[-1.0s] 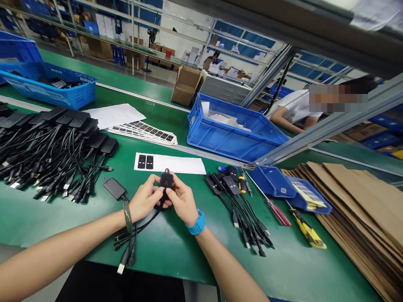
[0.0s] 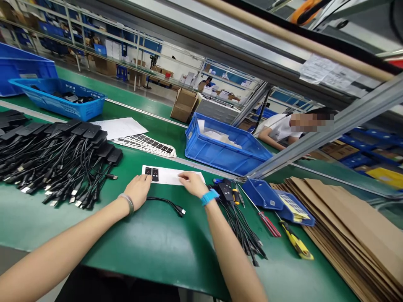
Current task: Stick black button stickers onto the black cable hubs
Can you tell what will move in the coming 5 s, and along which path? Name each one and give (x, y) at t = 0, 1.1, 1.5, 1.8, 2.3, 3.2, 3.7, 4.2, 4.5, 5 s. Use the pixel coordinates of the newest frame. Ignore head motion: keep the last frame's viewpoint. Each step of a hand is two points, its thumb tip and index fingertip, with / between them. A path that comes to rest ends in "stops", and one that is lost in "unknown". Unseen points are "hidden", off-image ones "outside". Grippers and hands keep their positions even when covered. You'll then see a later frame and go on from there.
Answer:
black cable hub: hidden (133, 199) (154, 178) (161, 189) (170, 196) (174, 196) stops
black button sticker: (156, 174) (183, 176) (188, 189) (181, 191) (178, 194) (176, 195) (176, 195) stops
left hand: (142, 187)/(151, 182) (128, 209)/(132, 192) (151, 171)/(155, 174) (166, 189)/(162, 191) (176, 212)/(171, 197) (177, 209)/(175, 199) (176, 207)/(174, 198) (174, 205)/(175, 199) (175, 207)/(175, 201) (174, 203)/(172, 200)
right hand: (178, 178)/(175, 175) (193, 175)/(191, 175) (198, 182)/(195, 185) (187, 185)/(186, 188) (181, 188)/(182, 190) (181, 188)/(182, 189) (179, 189)/(179, 190) (177, 189)/(179, 191) (177, 190)/(178, 191) (171, 194)/(179, 184)

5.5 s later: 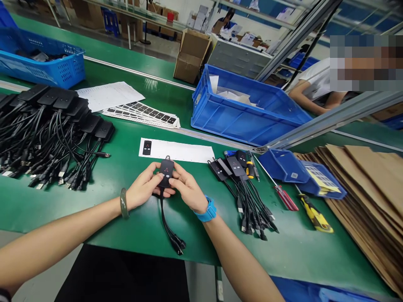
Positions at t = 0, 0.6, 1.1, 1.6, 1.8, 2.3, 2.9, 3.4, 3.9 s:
left hand: (169, 173)/(167, 170) (170, 177)/(167, 175) (168, 174)/(167, 172) (169, 176)/(167, 172) (169, 176)/(166, 173) (166, 176)/(166, 174) (170, 181)/(168, 171) (170, 182)/(166, 172) (171, 186)/(170, 169)
right hand: (167, 181)/(163, 159) (166, 182)/(164, 166) (168, 185)/(163, 164) (165, 188)/(161, 165) (165, 188)/(161, 165) (166, 190)/(160, 165) (165, 185)/(165, 157) (203, 161)/(197, 153) (170, 186)/(168, 164)

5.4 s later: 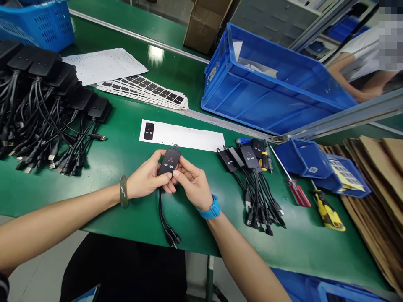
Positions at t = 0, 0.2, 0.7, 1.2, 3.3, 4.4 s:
black cable hub: (169, 164) (170, 164) (169, 165) (168, 163) (160, 156) (154, 148)
black button sticker: (169, 163) (170, 163) (169, 164) (168, 163) (160, 156) (154, 148)
blue utility knife: (243, 142) (243, 142) (243, 142) (243, 142) hidden (189, 157)
left hand: (177, 176)/(173, 159) (178, 177)/(175, 160) (177, 175)/(174, 161) (175, 176)/(172, 158) (171, 169)/(167, 156) (168, 160)/(162, 139)
right hand: (174, 173)/(173, 152) (174, 173)/(173, 153) (174, 173)/(173, 153) (174, 172)/(179, 148) (236, 122)/(240, 129) (194, 163)/(187, 164)

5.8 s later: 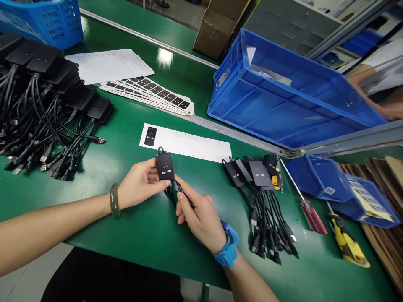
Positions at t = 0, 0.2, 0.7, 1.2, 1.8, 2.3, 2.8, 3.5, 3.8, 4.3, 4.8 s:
black cable hub: (165, 167) (166, 168) (166, 168) (166, 168) (167, 168) (166, 168) (165, 168) (169, 161) (160, 150) (151, 155) (152, 154)
black button sticker: (165, 167) (166, 168) (166, 168) (166, 168) (167, 168) (166, 168) (166, 168) (170, 160) (161, 149) (152, 154) (152, 154)
blue utility knife: (180, 190) (182, 191) (183, 192) (182, 192) (182, 191) (182, 192) (181, 192) (192, 178) (196, 172) (203, 164) (221, 130)
left hand: (173, 184)/(171, 169) (172, 184)/(171, 168) (172, 184)/(172, 167) (173, 184)/(172, 167) (172, 184)/(172, 167) (172, 184)/(172, 168) (172, 183)/(172, 166) (177, 176)/(171, 162) (171, 156)/(165, 152) (141, 137)/(165, 148) (149, 148)/(161, 153)

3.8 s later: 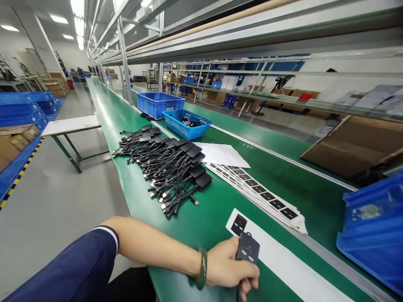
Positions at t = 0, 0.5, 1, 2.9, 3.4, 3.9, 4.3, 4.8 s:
black cable hub: (197, 172) (197, 172) (197, 172) hidden hidden (257, 184) (250, 256) outside
black button sticker: (239, 225) (239, 225) (239, 225) hidden hidden outside outside outside
left hand: (268, 275)/(256, 260) (245, 229)/(261, 257) (242, 242)/(253, 259) (243, 221)/(242, 212) (256, 190)/(255, 186) (255, 198)/(256, 181) (265, 283)/(258, 268) outside

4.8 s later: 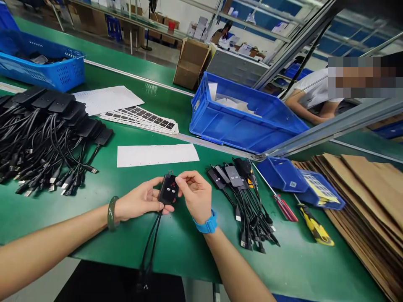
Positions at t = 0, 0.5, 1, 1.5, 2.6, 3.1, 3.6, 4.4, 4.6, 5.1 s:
black cable hub: (168, 190) (168, 191) (168, 191) (168, 192) (170, 182) (204, 179) (236, 176) stops
black button sticker: (171, 189) (169, 190) (169, 191) (170, 193) (171, 183) (205, 179) (236, 176) stops
white sticker backing strip: (158, 154) (158, 154) (158, 154) (158, 154) (158, 154) (158, 154) (149, 153) hidden hidden hidden
sheet of black button stickers: (151, 117) (151, 117) (151, 117) (151, 117) (151, 117) (151, 117) (151, 117) (151, 117) (150, 118) (152, 137)
left hand: (171, 206)/(172, 183) (171, 207)/(174, 185) (172, 204)/(175, 185) (171, 204)/(175, 185) (164, 179)/(166, 172) (162, 177)/(167, 179) (168, 181)/(170, 183) (171, 185)/(172, 190) (171, 186)/(172, 191) (129, 141)/(127, 137)
right hand: (177, 177)/(179, 179) (174, 179)/(177, 181) (173, 180)/(177, 182) (174, 180)/(182, 168) (165, 189)/(170, 164) (215, 169)/(213, 153) (179, 156)/(184, 151) (169, 126)/(171, 122) (169, 130)/(170, 131) (182, 152)/(179, 154)

